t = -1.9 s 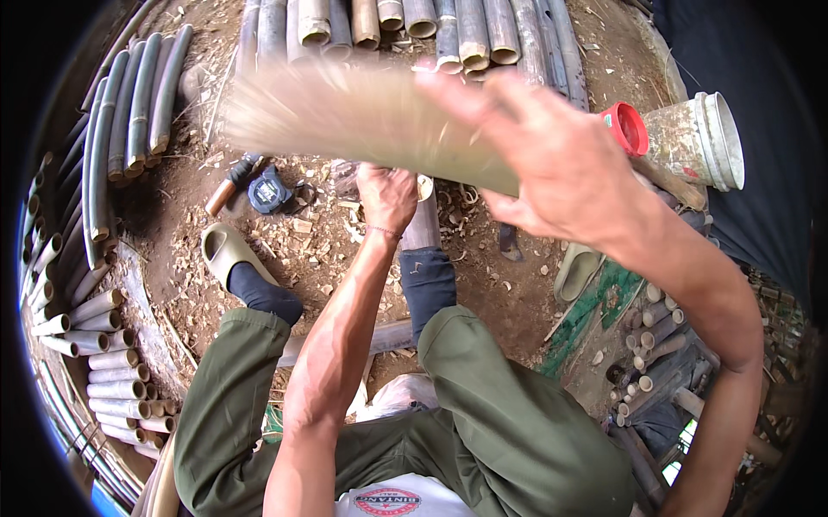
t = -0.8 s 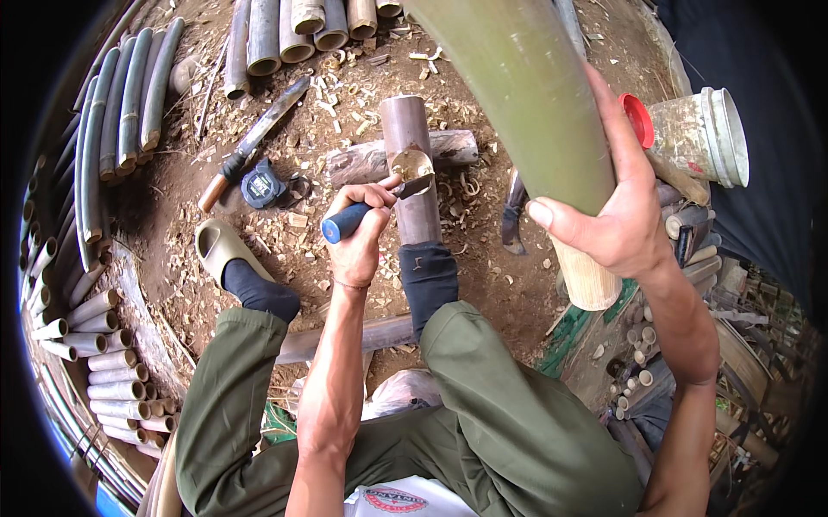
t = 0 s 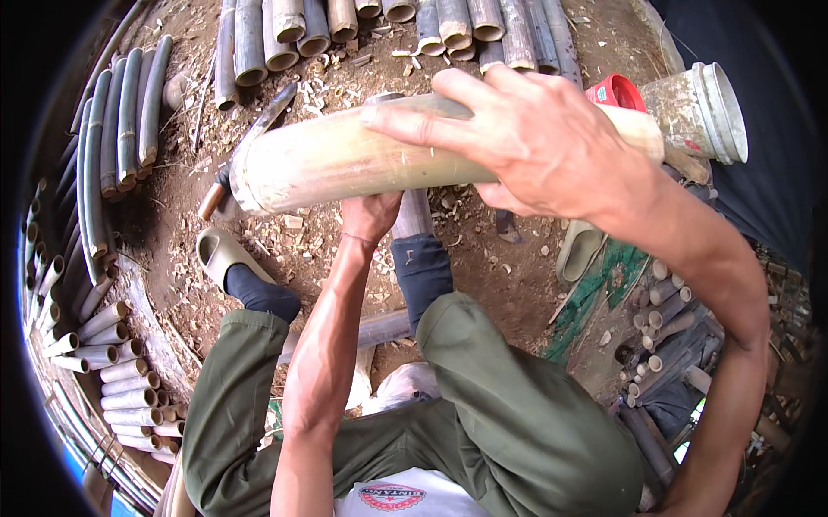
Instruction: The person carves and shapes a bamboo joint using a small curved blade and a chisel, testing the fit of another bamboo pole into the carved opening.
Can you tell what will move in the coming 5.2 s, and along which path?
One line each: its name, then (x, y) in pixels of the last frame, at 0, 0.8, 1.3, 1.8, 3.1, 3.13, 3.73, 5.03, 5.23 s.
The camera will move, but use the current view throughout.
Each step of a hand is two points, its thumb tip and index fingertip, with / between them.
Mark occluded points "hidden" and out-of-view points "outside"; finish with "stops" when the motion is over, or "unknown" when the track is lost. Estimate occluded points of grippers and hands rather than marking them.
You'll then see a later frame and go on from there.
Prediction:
green bamboo mallet: (420, 149) (437, 84) (625, 119) (634, 173) (570, 110) (580, 110) (658, 160) (542, 89) (517, 129)
blue-handled chisel: hidden (352, 136) (378, 138) (464, 117) (401, 165) (410, 185) (444, 121) (408, 122) (411, 125)
left hand: (396, 178)/(397, 165) (387, 129)/(383, 132) (389, 129)/(382, 137) (446, 135)/(461, 94) (392, 184)/(404, 159) (394, 193)/(407, 169) (434, 143)/(430, 109) (403, 145)/(403, 128) (398, 153)/(405, 150)
right hand: (486, 172)/(377, 116) (485, 187)/(474, 22) (567, 212)/(596, 103) (602, 227)/(629, 157) (481, 190)/(518, 57) (490, 188)/(531, 55) (565, 204)/(616, 80) (481, 161)/(539, 14) (461, 185)/(466, 64)

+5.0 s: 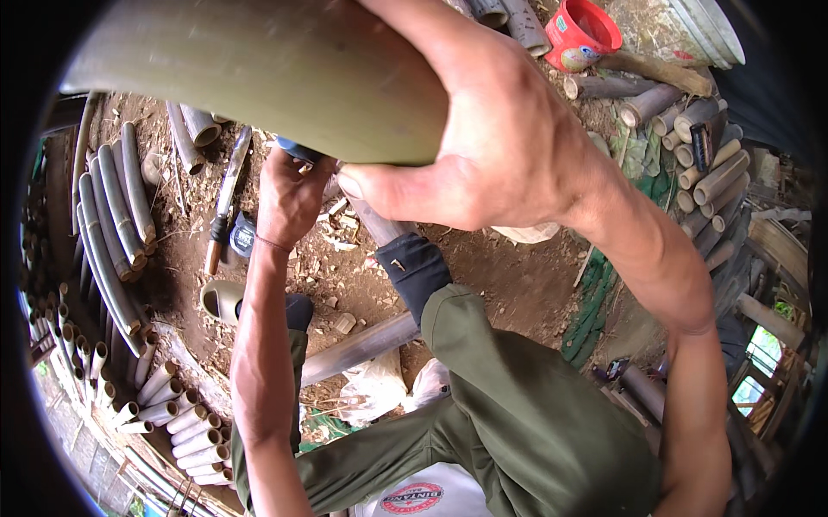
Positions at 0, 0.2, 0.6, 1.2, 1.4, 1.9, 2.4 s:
green bamboo mallet: (323, 84) (316, 152) (317, 83) (474, 230) (465, 240) stops
blue-handled chisel: (300, 151) (305, 153) (314, 157) (256, 170) (274, 230) (322, 273) (322, 273)
long brown bamboo pole: (449, 7) (449, 7) (449, 7) (449, 7) (449, 7) outside (150, 124)
left hand: (336, 159)/(333, 141) (336, 167)/(343, 161) (342, 156)/(347, 142) (265, 141)/(265, 148) (274, 198)/(258, 208) (287, 215)/(269, 217) (327, 46)/(326, 58)
right hand: (350, 178)/outside (381, 192)/(312, 73) (400, 176)/(352, 25) (485, 267)/(504, 218) (467, 137)/(492, 102) (483, 55)/(461, 61) (407, 325)/(413, 233)

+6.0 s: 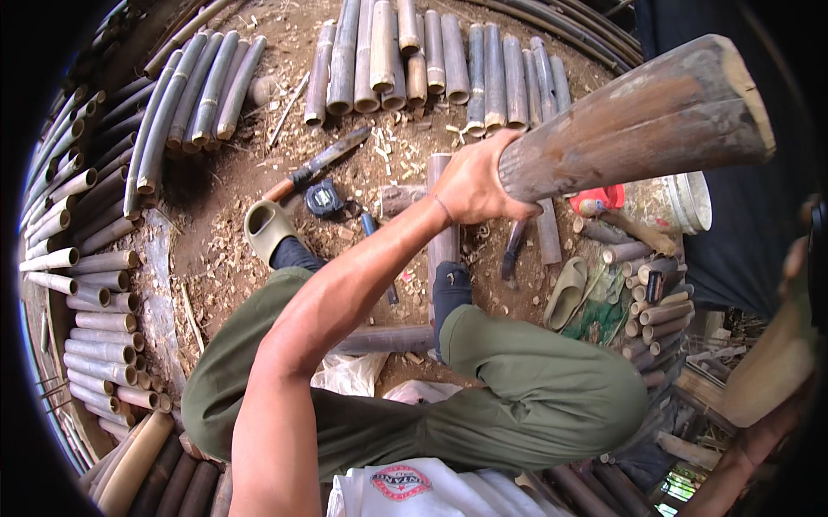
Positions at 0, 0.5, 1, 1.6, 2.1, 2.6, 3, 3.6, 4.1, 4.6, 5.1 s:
green bamboo mallet: hidden hidden hidden (556, 270) (487, 263) stops
small curved knife: (514, 251) (514, 251) (514, 251) (515, 255) (516, 258) (515, 271) (521, 271) (526, 270) (522, 282) stops
long brown bamboo pole: (608, 142) (616, 141) (605, 140) (516, 118) (422, 129) (632, 150) (646, 171) (609, 138) (544, 185) (523, 208) (599, 198)
left hand: (534, 212)/(524, 139) (534, 213)/(526, 139) (530, 214)/(523, 139) (516, 221)/(516, 161) (518, 223)/(514, 158) (619, 222)/(611, 130) (628, 222)/(619, 144) (576, 214)/(566, 127) (542, 217)/(528, 155) (536, 234)/(526, 173) (682, 233)/(661, 146)

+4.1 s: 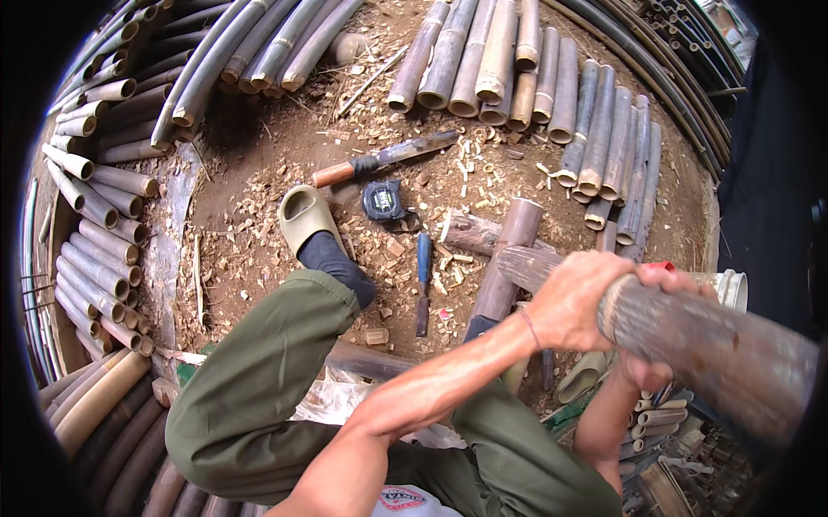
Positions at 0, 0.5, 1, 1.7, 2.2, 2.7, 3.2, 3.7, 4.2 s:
small curved knife: (549, 370) (549, 370) (549, 370) (549, 370) (556, 338) (535, 278) (501, 306) (487, 304) (535, 267)
long brown bamboo pole: (640, 317) (617, 344) (685, 360) (624, 184) (616, 205) stops
left hand: (616, 333)/(633, 267) (605, 351)/(626, 289) (727, 418)/(756, 338) (529, 203)/(502, 202) (494, 259)/(479, 257) (523, 286)/(542, 300) (502, 309)/(495, 327) (482, 299)/(468, 310) (533, 274)/(535, 295)
right hand: (653, 392)/(705, 270) (633, 439)/(703, 314) (678, 446)/(691, 407) (593, 265)/(615, 257) (543, 365)/(554, 342) (550, 309)/(547, 296) (503, 328)/(499, 310) (474, 321)/(482, 310) (540, 298)/(537, 278)

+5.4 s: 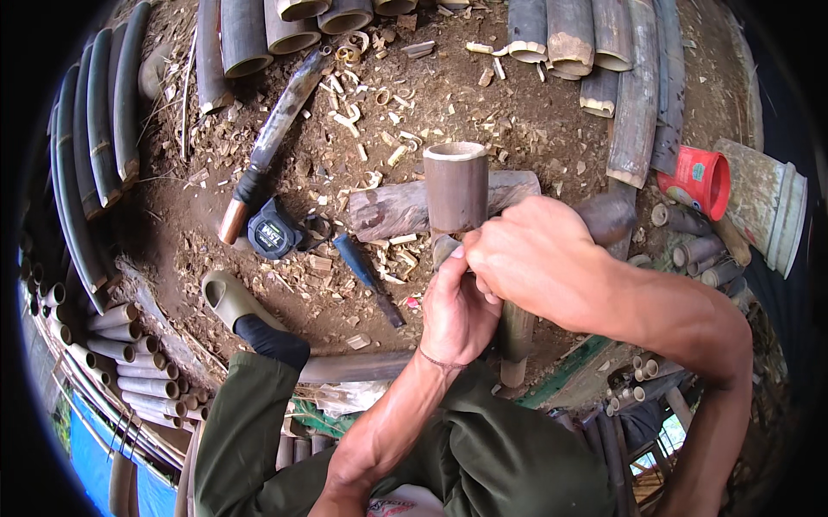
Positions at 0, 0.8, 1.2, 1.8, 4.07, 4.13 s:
small curved knife: (455, 251) (426, 305) (408, 281) (461, 279) (427, 314) (432, 323)
left hand: (453, 247)/(481, 230) (409, 347)/(393, 322) (360, 308)/(354, 276) (401, 288)/(401, 277) (378, 334)/(368, 319) (388, 351)/(375, 330)
right hand: (498, 277)/(504, 269) (419, 292)/(413, 310) (430, 254)/(396, 267) (464, 269)/(436, 262) (436, 357)/(416, 346) (453, 403)/(442, 366)

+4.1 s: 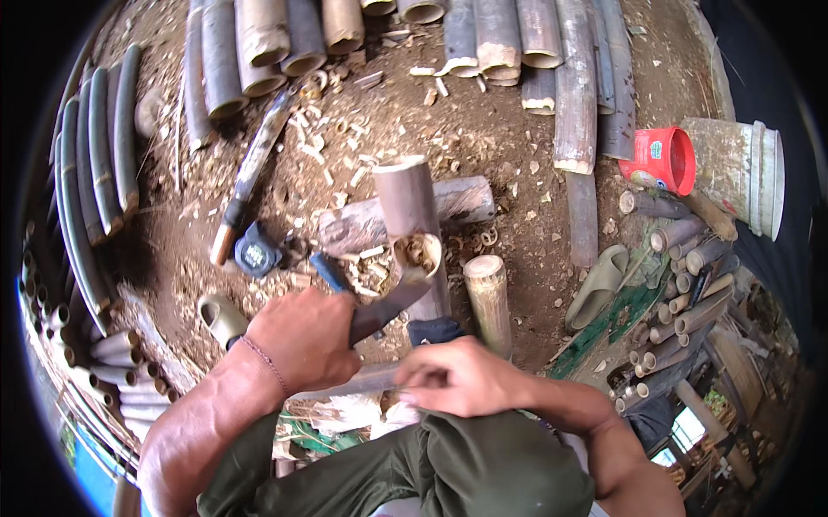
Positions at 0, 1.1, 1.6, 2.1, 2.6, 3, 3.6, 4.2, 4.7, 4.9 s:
small curved knife: (375, 314) (495, 260) (522, 237) (471, 337) (456, 336) (464, 317) (440, 345) (434, 329) (517, 276) (535, 242)
left hand: (344, 346)/(332, 329) (445, 280)/(411, 247) (442, 278)/(413, 246) (434, 290)/(415, 244) (441, 282)/(417, 246) (450, 269)/(412, 248) (423, 287)/(413, 249) (419, 277)/(404, 247) (459, 340)/(433, 320) (388, 338)/(360, 347)
right hand: (408, 393)/(397, 359) (463, 256)/(477, 240) (520, 220)/(521, 221) (451, 356)/(456, 351) (452, 369)/(444, 359) (461, 346)/(458, 339) (444, 374)/(434, 364) (433, 352)/(425, 339) (531, 290)/(528, 252) (518, 260)/(546, 240)

